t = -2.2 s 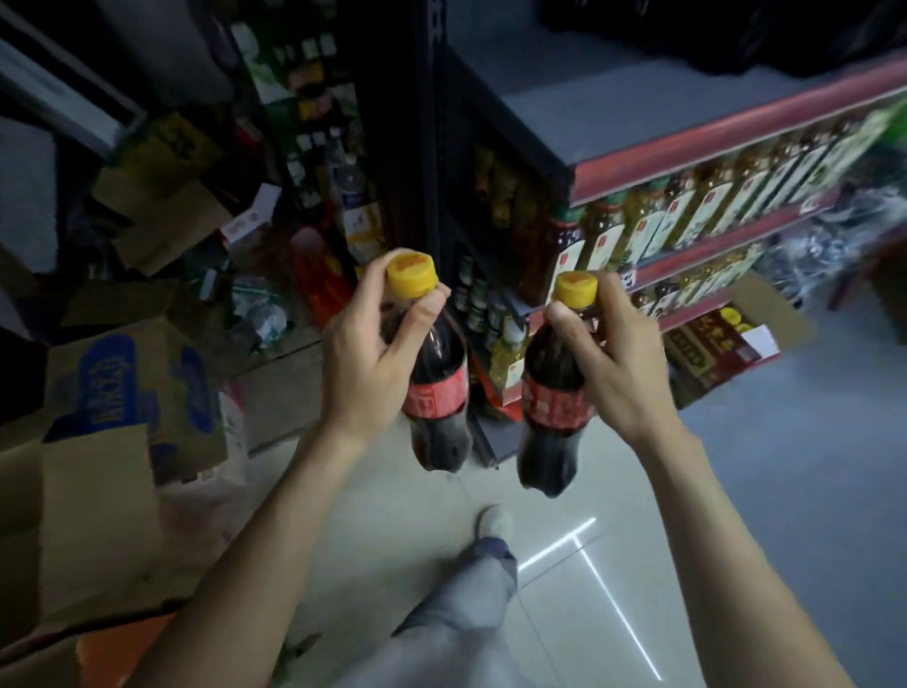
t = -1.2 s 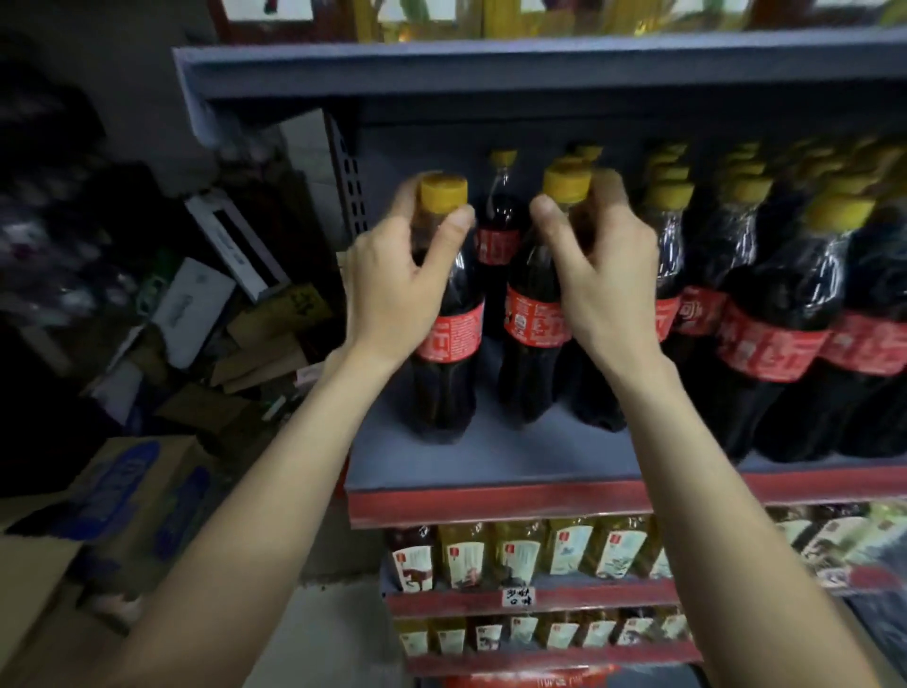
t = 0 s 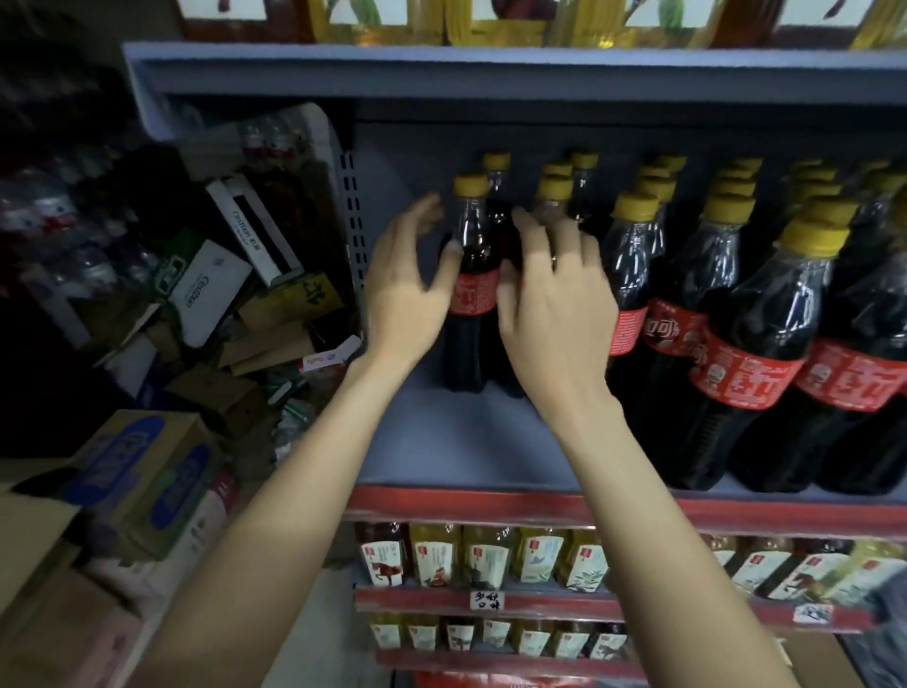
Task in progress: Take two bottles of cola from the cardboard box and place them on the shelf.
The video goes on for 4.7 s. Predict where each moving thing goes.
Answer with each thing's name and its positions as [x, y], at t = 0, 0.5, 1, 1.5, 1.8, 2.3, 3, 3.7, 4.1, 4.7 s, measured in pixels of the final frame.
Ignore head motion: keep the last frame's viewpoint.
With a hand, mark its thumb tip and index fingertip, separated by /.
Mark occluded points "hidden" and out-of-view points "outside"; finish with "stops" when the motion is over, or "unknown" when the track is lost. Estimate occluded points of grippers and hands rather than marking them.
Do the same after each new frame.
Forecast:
cola bottle with yellow cap: hidden outside outside outside outside outside outside outside outside [137, 510]
left hand: [451, 240]/[432, 200] outside outside outside outside outside outside outside outside [38, 527]/[97, 392]
right hand: [514, 264]/[526, 214] [100, 541]/[96, 527] outside outside outside outside outside outside outside outside

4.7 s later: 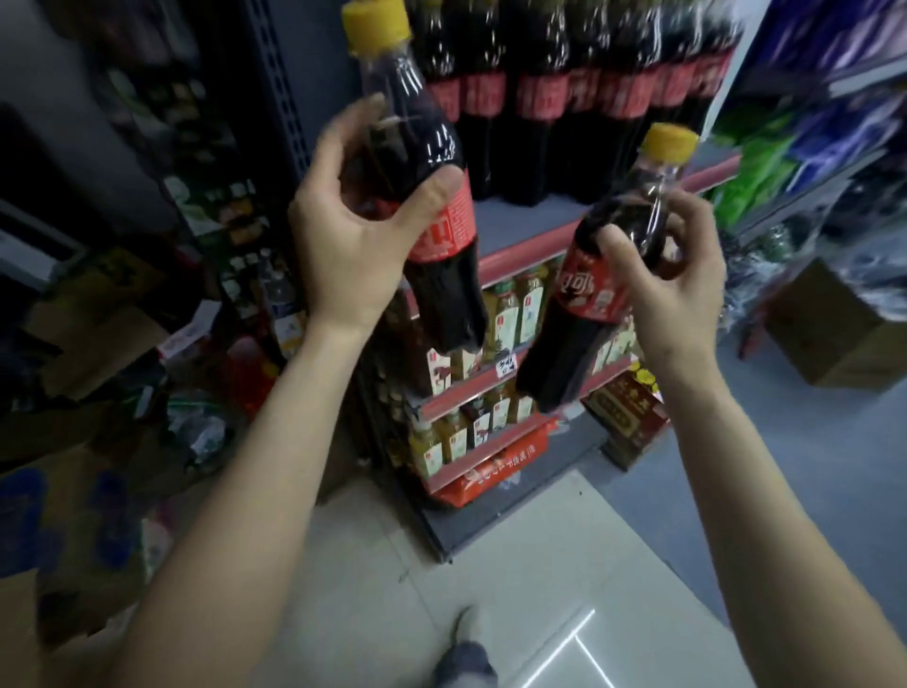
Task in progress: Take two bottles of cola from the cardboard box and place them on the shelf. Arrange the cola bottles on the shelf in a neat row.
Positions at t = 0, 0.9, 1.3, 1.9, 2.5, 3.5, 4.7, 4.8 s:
cola bottle with yellow cap: hidden [477, 66] [477, 66] [477, 66] [435, 91] [342, 81] [460, 11] [460, 11]
cola bottle with yellow cap: [429, 206] [506, 107] [510, 105] [511, 108] [511, 108] [511, 108] [430, 106] [402, 105]
cola bottle with yellow cap: [598, 277] [568, 99] [565, 107] [573, 108] stops
left hand: [447, 168]/[383, 118] [539, 66]/[487, 37] [542, 73]/[498, 28] [443, 120]/[418, 92] [403, 80]/[407, 81] [338, 104]/[294, 66] [422, 134]/[394, 88] [396, 134]/[358, 96]
right hand: [605, 229]/[638, 204] [564, 48]/[583, 26] [539, 119]/[593, 21] [548, 154]/[538, 120] [409, 169]/[463, 82] [330, 139]/[354, 57] [426, 175]/[443, 90] [404, 173]/[415, 86]

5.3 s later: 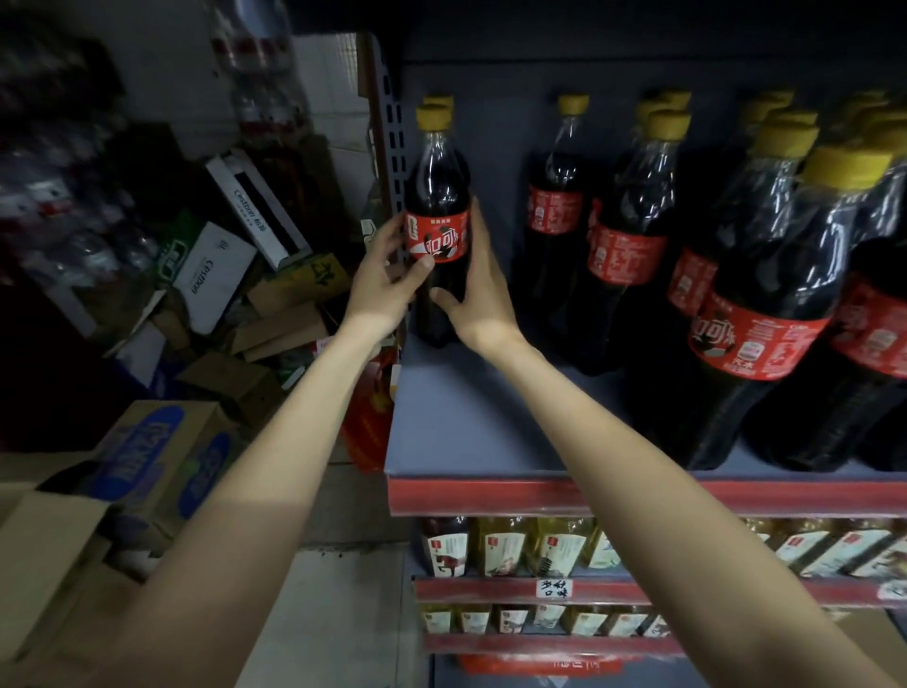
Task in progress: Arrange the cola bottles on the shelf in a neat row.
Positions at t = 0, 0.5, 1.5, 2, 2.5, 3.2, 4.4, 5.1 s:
cola bottle with yellow cap: [438, 231] [464, 233] stops
cola bottle with yellow cap: [754, 333] [754, 333] [488, 300] [433, 270] [432, 258] [439, 264] stops
cola bottle with yellow cap: [554, 209] [554, 209] [554, 209] [554, 209] [554, 209] [558, 210] [527, 230] [501, 210]
left hand: [432, 257]/[403, 214] [423, 269]/[412, 242] [478, 327]/[452, 290] [425, 296]/[391, 263] [421, 292]/[391, 257] [561, 268]/[534, 228] [549, 243]/[491, 211] [447, 329]/[387, 253]
right hand: [432, 293]/[475, 203] [477, 307]/[508, 235] [470, 385]/[529, 261] [425, 353]/[470, 238] [429, 340]/[471, 233] [597, 361]/[617, 289] [513, 316]/[557, 245] [498, 278]/[523, 194]

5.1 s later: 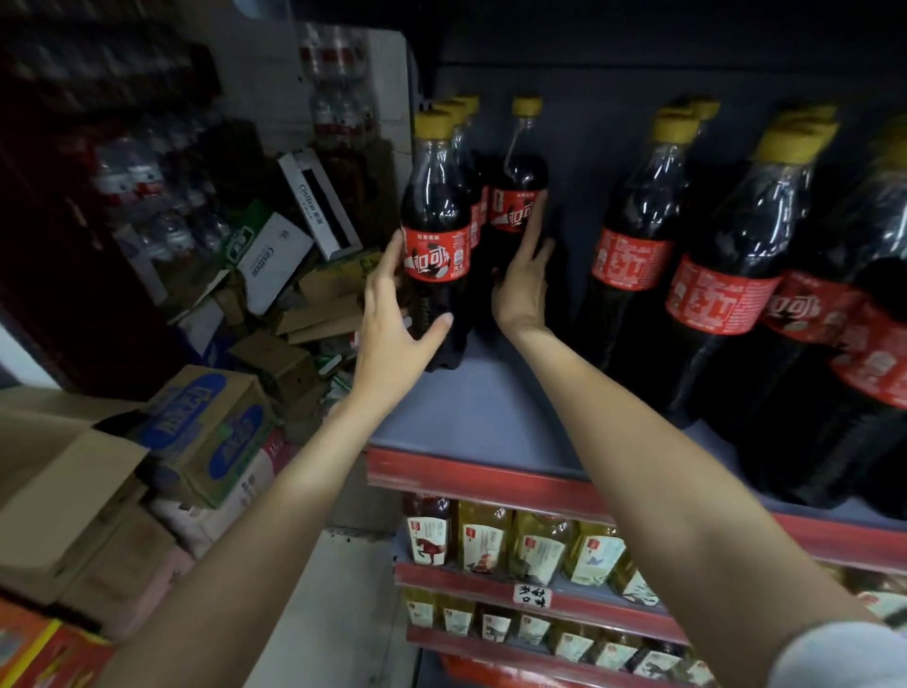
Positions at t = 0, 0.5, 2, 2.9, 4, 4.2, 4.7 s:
cola bottle with yellow cap: [629, 258] [629, 258] [515, 228] stops
cola bottle with yellow cap: [719, 295] [719, 295] [719, 295] [657, 296] [508, 255] stops
cola bottle with yellow cap: [872, 355] [872, 355] [872, 355] [872, 355] [872, 355] [872, 355] [903, 360]
left hand: [446, 316]/[395, 237] [473, 288]/[474, 253] [442, 303]/[403, 239] [596, 297]/[618, 295] [489, 315]/[486, 272] [505, 338]/[516, 305] [818, 388]/[809, 334]
right hand: [509, 276]/[540, 195] [542, 293]/[551, 224] [490, 293]/[555, 212] [583, 364]/[701, 277] [491, 329]/[550, 266] [599, 377]/[612, 338] [785, 425]/outside

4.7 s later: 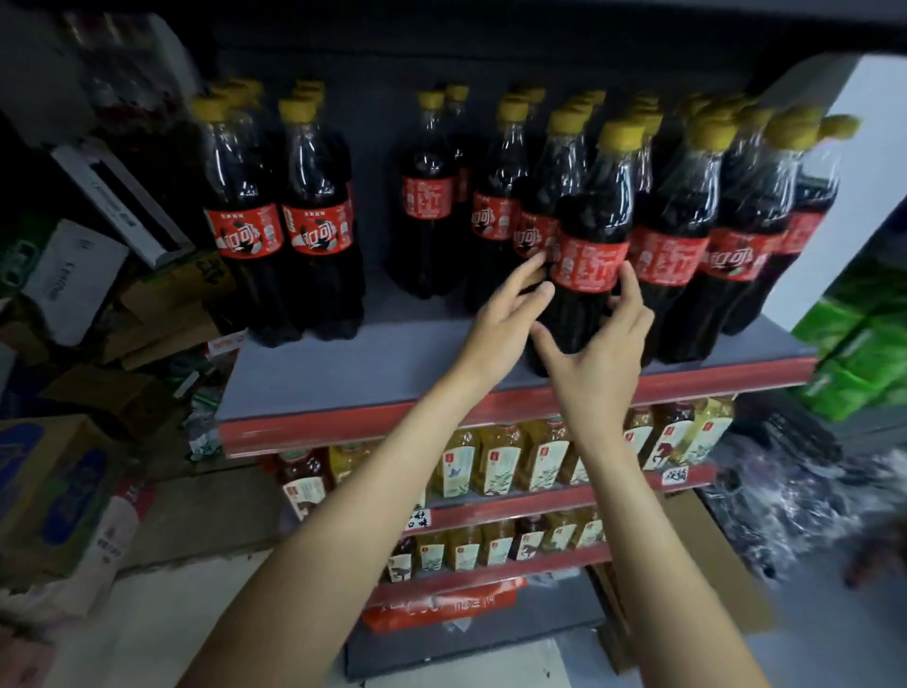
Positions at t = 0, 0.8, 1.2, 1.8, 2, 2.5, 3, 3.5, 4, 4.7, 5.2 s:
cola bottle with yellow cap: [587, 261] [302, 272] [233, 268] [230, 259] stops
cola bottle with yellow cap: [427, 196] [427, 196] [427, 196] [427, 196] [427, 196] [427, 196] [414, 200] [389, 194] [376, 183] stops
cola bottle with yellow cap: [493, 216] [493, 216] [493, 216] [493, 216] [493, 216] [493, 216] [493, 216] [493, 216] [493, 216] [496, 215] [424, 245]
left hand: [544, 289]/[540, 254] [301, 340]/[248, 262] [246, 329]/[174, 258] [245, 317]/[175, 254] [268, 327]/[239, 283] [403, 225]/[383, 196] [393, 212]/[389, 202] [349, 278]/[330, 202] [337, 285]/[317, 208] [502, 250]/[466, 193] [443, 288]/[378, 215]
right hand: [536, 320]/[627, 267] [317, 319]/[334, 222] [229, 311]/[261, 217] [241, 301]/[272, 218] [341, 303]/[346, 247] [421, 291]/[440, 225] [412, 267]/[444, 189] [390, 245]/[414, 158] [382, 229]/[397, 151] [529, 289]/[572, 242] [432, 309]/[469, 211]

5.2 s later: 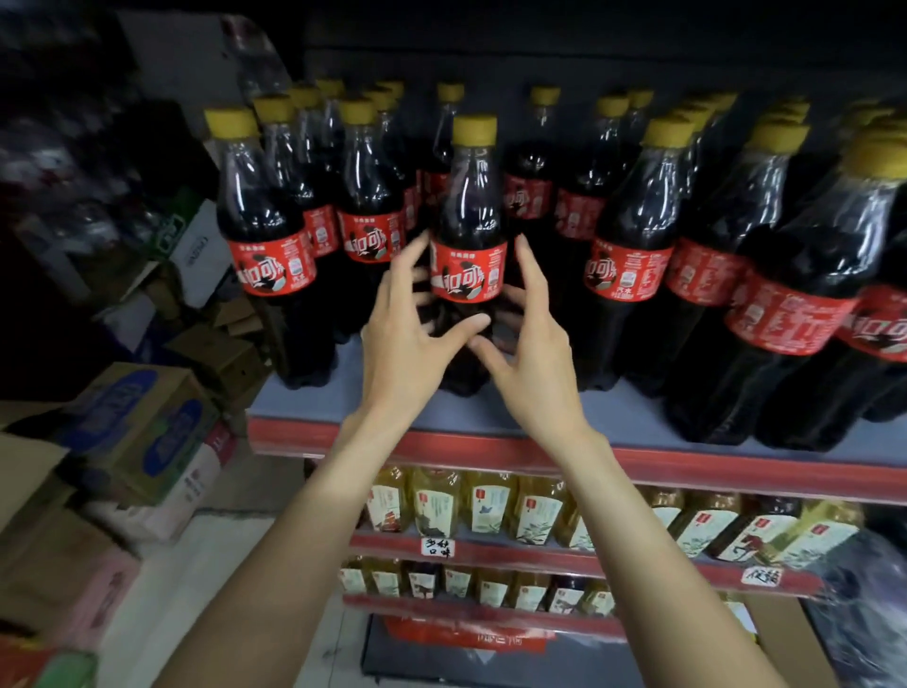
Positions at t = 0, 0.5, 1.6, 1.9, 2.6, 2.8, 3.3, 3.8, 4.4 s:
cola bottle with yellow cap: [468, 268] [365, 271] [347, 267] stops
cola bottle with yellow cap: [526, 196] [526, 196] [527, 193] [528, 186] [493, 191] [492, 190] [510, 185] stops
cola bottle with yellow cap: [625, 268] [625, 268] [625, 268] [625, 268] [625, 268] [625, 268] [620, 269] [472, 226] [444, 211]
left hand: [485, 316]/[425, 230] [370, 315]/[309, 247] [373, 298]/[326, 240] [370, 298]/[325, 240] [370, 303]/[326, 241] [374, 305]/[341, 257] [571, 265]/[588, 252] [463, 258]/[441, 229] [442, 254]/[423, 241]
right hand: [472, 337]/[525, 234] [382, 333]/[412, 223] [490, 243]/[509, 186] [516, 242]/[511, 159] [495, 257]/[514, 155] [490, 263]/[507, 169] [570, 335]/[661, 266] [458, 277]/[515, 184] [460, 274]/[478, 180]

